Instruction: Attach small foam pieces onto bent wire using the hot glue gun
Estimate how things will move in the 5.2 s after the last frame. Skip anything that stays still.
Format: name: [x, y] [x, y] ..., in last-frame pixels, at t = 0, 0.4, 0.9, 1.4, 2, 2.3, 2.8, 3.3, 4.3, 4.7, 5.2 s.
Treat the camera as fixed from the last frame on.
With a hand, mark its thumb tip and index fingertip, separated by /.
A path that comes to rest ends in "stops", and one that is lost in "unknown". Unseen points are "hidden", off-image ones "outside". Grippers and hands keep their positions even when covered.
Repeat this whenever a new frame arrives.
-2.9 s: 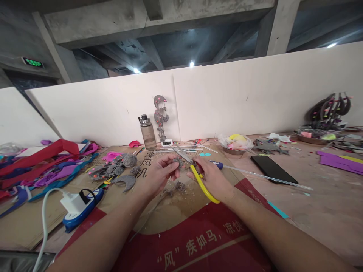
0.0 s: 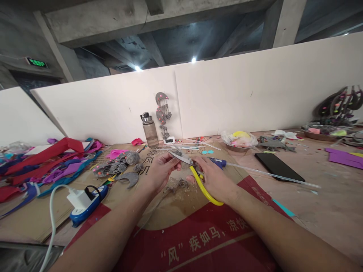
small gray foam piece: [177, 155] [177, 155] [176, 154] [171, 152] [165, 146] [165, 146] [165, 147] [165, 147] [165, 149] stops
left hand: [182, 157]/[181, 159] [182, 158]/[181, 160] [181, 158]/[181, 161] [176, 155]/[174, 157] [168, 149]/[166, 151] [168, 149]/[166, 152] [169, 150]/[165, 153] [169, 150]/[165, 153] [169, 152]/[166, 154] stops
right hand: [188, 176]/[189, 163] [189, 175]/[189, 163] [189, 176]/[191, 163] [190, 173]/[192, 159] [190, 173]/[192, 162] [190, 173]/[193, 166] [191, 173]/[194, 167] [190, 174]/[194, 171] [189, 176]/[195, 177] stops

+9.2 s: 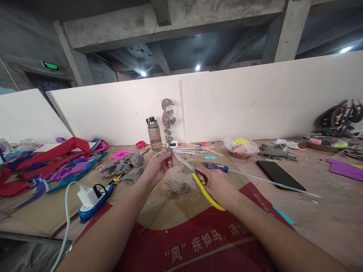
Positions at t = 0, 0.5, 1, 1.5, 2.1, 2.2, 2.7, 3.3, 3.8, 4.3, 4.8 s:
yellow and red handled scissors: [196, 175] [196, 175] [196, 176] [196, 176] [196, 175] [196, 175] [196, 176] [196, 174] [196, 180] [204, 170] [202, 171]
small gray foam piece: [169, 150] [168, 150] [168, 151] [169, 150] [170, 151] [169, 150] [168, 153] [171, 157] [171, 157] [177, 158] [177, 159]
left hand: [172, 153]/[170, 155] [171, 153]/[167, 157] [171, 153]/[169, 156] [172, 152]/[169, 155] [172, 152]/[169, 156] [171, 152]/[168, 155] [170, 154]/[167, 156] [175, 159]/[171, 151] [174, 159]/[173, 154] [179, 159]/[175, 161] [179, 161]/[177, 161]
right hand: [195, 177]/[196, 175] [194, 177]/[197, 179] [195, 177]/[196, 177] [204, 178]/[196, 173] [203, 179]/[197, 175] [202, 178]/[198, 174] [195, 179]/[197, 180] [187, 181]/[190, 183] [185, 183]/[185, 183] [194, 172]/[192, 172] [192, 177]/[191, 170]

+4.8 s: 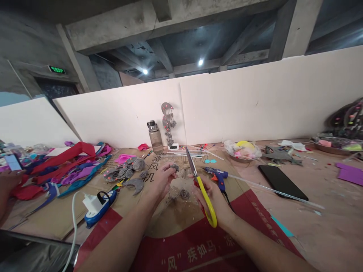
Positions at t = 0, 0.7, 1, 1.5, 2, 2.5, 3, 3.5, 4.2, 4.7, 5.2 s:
yellow and red handled scissors: [199, 181] [208, 178] [210, 176] [210, 177] [209, 176] [208, 176] [205, 177] stops
small gray foam piece: [175, 168] [191, 177] [192, 178] stops
left hand: [177, 170]/[176, 169] [191, 180]/[192, 173] [194, 182]/[195, 176] [193, 180]/[193, 172] [196, 185]/[195, 182] [197, 186]/[195, 183] [196, 183]/[192, 180] [197, 184]/[192, 182] [198, 185]/[193, 182] [195, 180]/[190, 179] [196, 182]/[191, 181]
right hand: [188, 188]/[188, 180] [199, 176]/[200, 169] [197, 177]/[203, 170] [196, 181]/[202, 172] [194, 184]/[201, 171] [195, 185]/[201, 172] [194, 183]/[198, 172] [195, 184]/[198, 172] stops

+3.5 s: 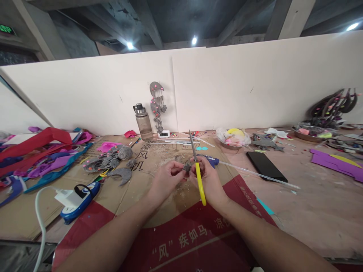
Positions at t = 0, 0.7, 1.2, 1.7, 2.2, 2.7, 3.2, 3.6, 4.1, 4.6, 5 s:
yellow and red handled scissors: [197, 166] [197, 167] [198, 167] [198, 167] [189, 173] [188, 173] [189, 173] [188, 173] [188, 173] [189, 171] [190, 170]
small gray foam piece: [188, 168] [188, 168] [186, 167] [187, 167] [165, 153] [160, 149] [161, 149] [162, 150] [161, 149] [165, 153] [165, 155]
left hand: [189, 172]/[184, 170] [191, 173]/[186, 171] [188, 168]/[181, 168] [188, 170]/[183, 169] [167, 154]/[163, 155] [162, 151]/[158, 152] [164, 152]/[159, 153] [165, 152]/[160, 153] [163, 152]/[159, 153] [166, 154]/[162, 155] [164, 154]/[163, 155]
right hand: [188, 172]/[191, 160] [190, 173]/[192, 159] [189, 171]/[192, 158] [189, 173]/[191, 160] [186, 174]/[185, 168] [192, 176]/[187, 165] [193, 175]/[188, 165] [193, 176]/[189, 167] [191, 176]/[187, 171] [188, 175]/[186, 169] [194, 175]/[190, 167]

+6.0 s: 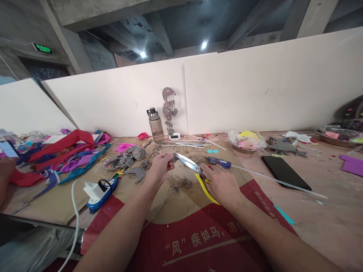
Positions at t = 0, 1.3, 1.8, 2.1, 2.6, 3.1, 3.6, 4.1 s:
left hand: [176, 156]/[172, 159] [179, 156]/[176, 158] [179, 156]/[177, 158] [178, 157]/[177, 159] [178, 157]/[177, 160] [177, 157]/[177, 159] [178, 157]/[178, 159] [180, 157]/[183, 153]
right hand: [207, 177]/[202, 170] [207, 177]/[200, 168] [207, 176]/[202, 168] [209, 176]/[202, 168] [208, 173]/[203, 166] [208, 173]/[202, 169] [207, 175]/[202, 171] [203, 171]/[199, 168]

